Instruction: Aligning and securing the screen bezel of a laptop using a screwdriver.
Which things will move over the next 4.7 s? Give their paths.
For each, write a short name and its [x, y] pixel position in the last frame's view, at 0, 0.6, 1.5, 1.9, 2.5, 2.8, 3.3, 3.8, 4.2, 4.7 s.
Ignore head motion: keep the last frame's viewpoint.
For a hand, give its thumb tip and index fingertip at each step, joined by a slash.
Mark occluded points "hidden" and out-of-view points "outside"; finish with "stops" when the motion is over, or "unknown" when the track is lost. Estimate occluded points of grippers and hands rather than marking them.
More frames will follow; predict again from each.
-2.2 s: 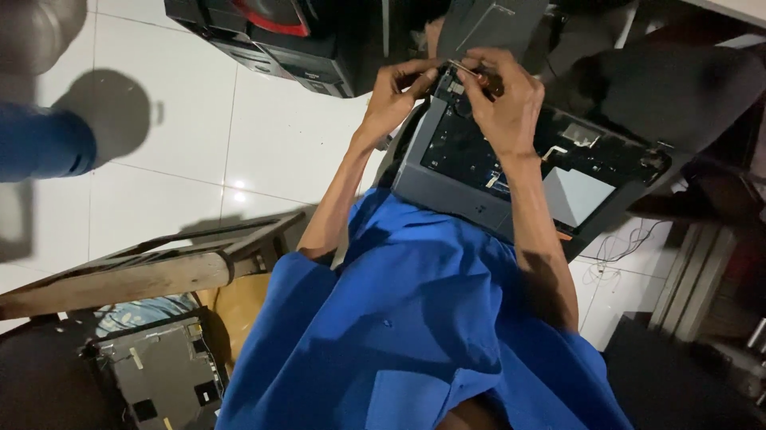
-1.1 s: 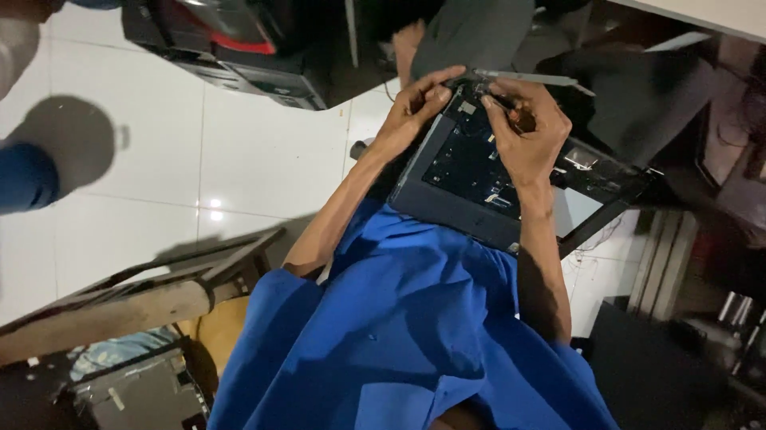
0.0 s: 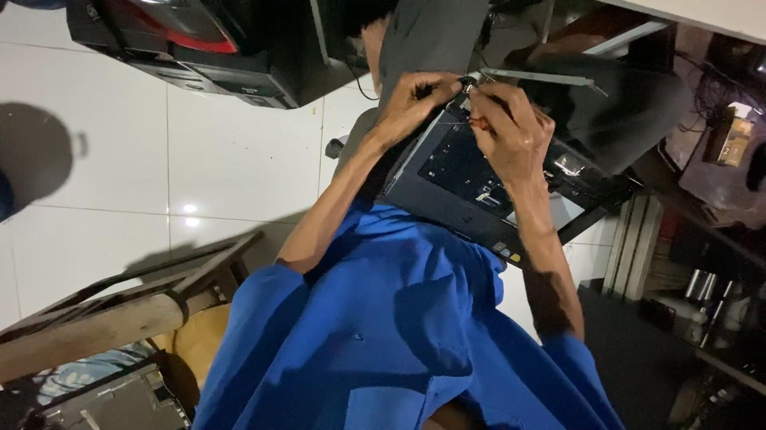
small orange-handled screwdriver: [479, 122] [482, 115] [488, 110] [475, 109] [477, 110] [483, 109] [482, 106] [507, 104] stops
left hand: [460, 86]/[472, 84] [456, 86]/[464, 84] [449, 86]/[463, 85] [449, 86]/[461, 89] [459, 89]/[465, 97] [459, 87]/[463, 97] [461, 87]/[464, 96] [451, 85]/[464, 82] stops
right hand: [479, 101]/[476, 96] [477, 102]/[474, 92] [481, 95]/[477, 85] [470, 97]/[468, 88] [474, 102]/[474, 79] [477, 97]/[480, 85] [473, 96]/[476, 78] [495, 90]/[499, 83] [491, 95]/[499, 82] [491, 97]/[498, 91]

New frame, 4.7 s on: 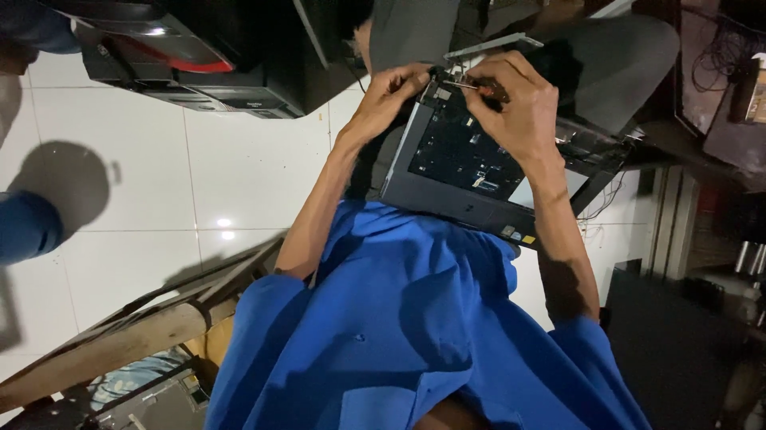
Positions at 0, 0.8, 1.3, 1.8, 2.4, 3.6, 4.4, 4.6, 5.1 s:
small orange-handled screwdriver: [483, 90] [468, 92] [467, 98] [465, 99] [469, 97] [503, 90] [504, 93] [513, 95] [495, 89]
small silver metal bracket: hidden hidden [449, 86] [447, 84] [452, 81] [479, 74] [487, 84] [497, 86] [476, 79]
left hand: [426, 78]/[439, 72] [425, 78]/[440, 72] [442, 86]/[445, 76] [442, 89]/[444, 77] [440, 92]/[444, 76] [431, 82]/[439, 78] stops
right hand: [466, 82]/[472, 75] [460, 89]/[461, 78] [456, 92]/[464, 81] [455, 93]/[461, 78] [459, 88]/[466, 74] [483, 80]/[487, 67] [491, 90]/[485, 73] [500, 92]/[493, 76] [485, 85]/[479, 73]

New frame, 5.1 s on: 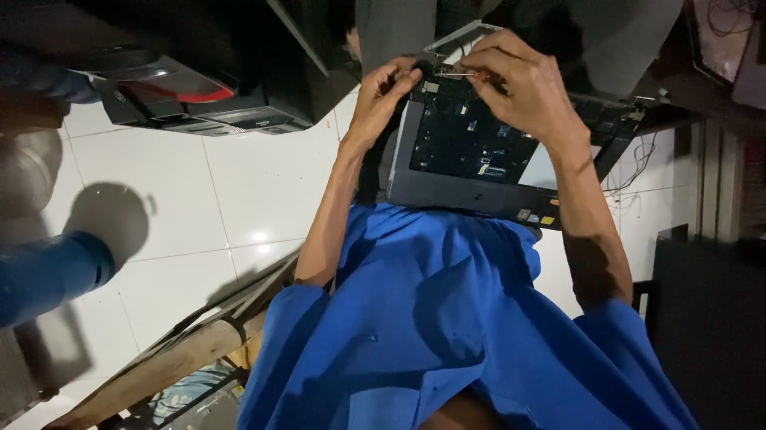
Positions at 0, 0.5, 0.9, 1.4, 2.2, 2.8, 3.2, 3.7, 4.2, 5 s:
small orange-handled screwdriver: [481, 75] [498, 79] [504, 73] [495, 65] [464, 78] [457, 77] [454, 86] [449, 88] [447, 85] [448, 75]
small silver metal bracket: [460, 68] [473, 66] [483, 64] hidden hidden [439, 65] hidden hidden hidden hidden
left hand: [417, 74]/[424, 75] [417, 76]/[423, 73] [417, 75]/[425, 69] [415, 77]/[424, 74] [410, 82]/[425, 72] [409, 81]/[424, 75] [410, 81]/[419, 84] [410, 81]/[410, 90] [404, 84]/[407, 93] [409, 84]/[412, 88]
right hand: [470, 72]/[462, 62] [487, 82]/[487, 70] [488, 76]/[490, 64] [478, 73]/[479, 57] [448, 79]/[449, 65] [438, 76]/[449, 70] [435, 83]/[448, 77] [435, 87]/[443, 79] [441, 89]/[439, 73] [435, 80]/[440, 63]

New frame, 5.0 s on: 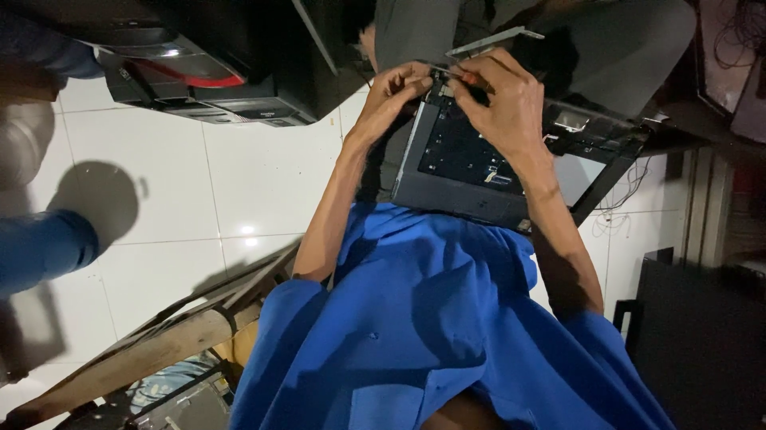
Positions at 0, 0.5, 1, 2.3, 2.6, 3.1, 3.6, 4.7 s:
opened black laptop base: [517, 150] [514, 149] [514, 150] [513, 150] [512, 149] [512, 151] [510, 151] [527, 164]
small orange-handled screwdriver: [468, 78] [471, 73] [460, 79] [478, 75] [486, 74] [464, 87] [447, 90] [462, 143]
left hand: [428, 84]/[431, 88] [428, 82]/[438, 81] [428, 81]/[422, 93] [431, 77]/[430, 89] [430, 78]/[422, 92] [430, 78]/[436, 87] [435, 78]/[445, 66] [430, 111]/[436, 91]
right hand: [455, 81]/[462, 65] [457, 78]/[465, 66] [446, 79]/[456, 69] [458, 73]/[464, 61] [464, 76]/[467, 77] [458, 81]/[454, 67] [444, 77]/[446, 70] [443, 116]/[444, 113]

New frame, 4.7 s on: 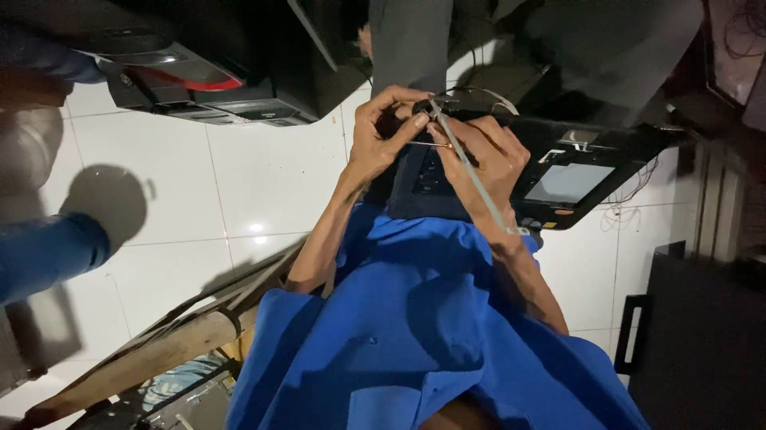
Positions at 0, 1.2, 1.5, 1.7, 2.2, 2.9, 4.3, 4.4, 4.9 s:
opened black laptop base: [524, 167] [523, 170] [524, 160] [523, 155] [520, 152] [521, 156] stops
small orange-handled screwdriver: [457, 147] [473, 154] [513, 112] [508, 110] [498, 101] [497, 99] [506, 111] [503, 108] [502, 105]
small silver metal bracket: hidden hidden [426, 94] [424, 91] [427, 77] [424, 75] [428, 81] stops
left hand: [425, 115]/[430, 94] [422, 114]/[427, 93] [420, 98]/[426, 85] [419, 94]/[420, 79] [417, 84]/[422, 76] [413, 74]/[417, 68] [422, 80]/[426, 69] [421, 78]/[425, 69] [421, 76]/[422, 75]
right hand: [437, 120]/[437, 118] [445, 133]/[452, 118] [499, 90]/[510, 102] [497, 90]/[509, 105] [494, 80]/[500, 92] [493, 83]/[503, 92] [502, 91]/[508, 96] [501, 90]/[508, 100] [497, 92]/[506, 93]

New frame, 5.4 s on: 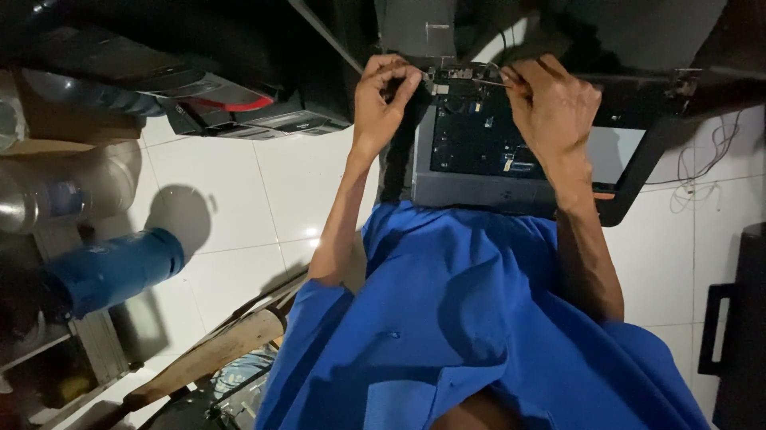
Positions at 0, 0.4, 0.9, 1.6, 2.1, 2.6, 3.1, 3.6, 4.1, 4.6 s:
opened black laptop base: [541, 142] [542, 142] [541, 145] [552, 154] [551, 153] [542, 144] [542, 139] [533, 140] [526, 136] [523, 133]
small orange-handled screwdriver: [515, 87] [516, 87] [521, 92] [533, 131] [524, 128] [525, 103] [518, 86] [606, 137] [725, 146] [698, 116]
small silver metal bracket: [427, 75] [438, 77] [393, 78] [416, 62] [439, 59] [405, 73] [424, 80] [563, 101] [699, 101] [697, 74]
left hand: [415, 76]/[419, 75] [421, 85]/[425, 76] [384, 92]/[386, 86] [408, 72]/[414, 66] [425, 68]/[433, 70] [392, 82]/[398, 85] [409, 91]/[414, 91] [546, 110]/[555, 108] [608, 90]/[612, 68] [616, 90]/[610, 72]
right hand: [511, 70]/[517, 77] [510, 72]/[517, 76] [512, 75]/[521, 77] [520, 106]/[528, 100] [512, 105]/[521, 96] [511, 81]/[523, 84] [505, 74]/[507, 56] [564, 109]/[567, 106] [693, 114]/[704, 105] [682, 98]/[698, 78]

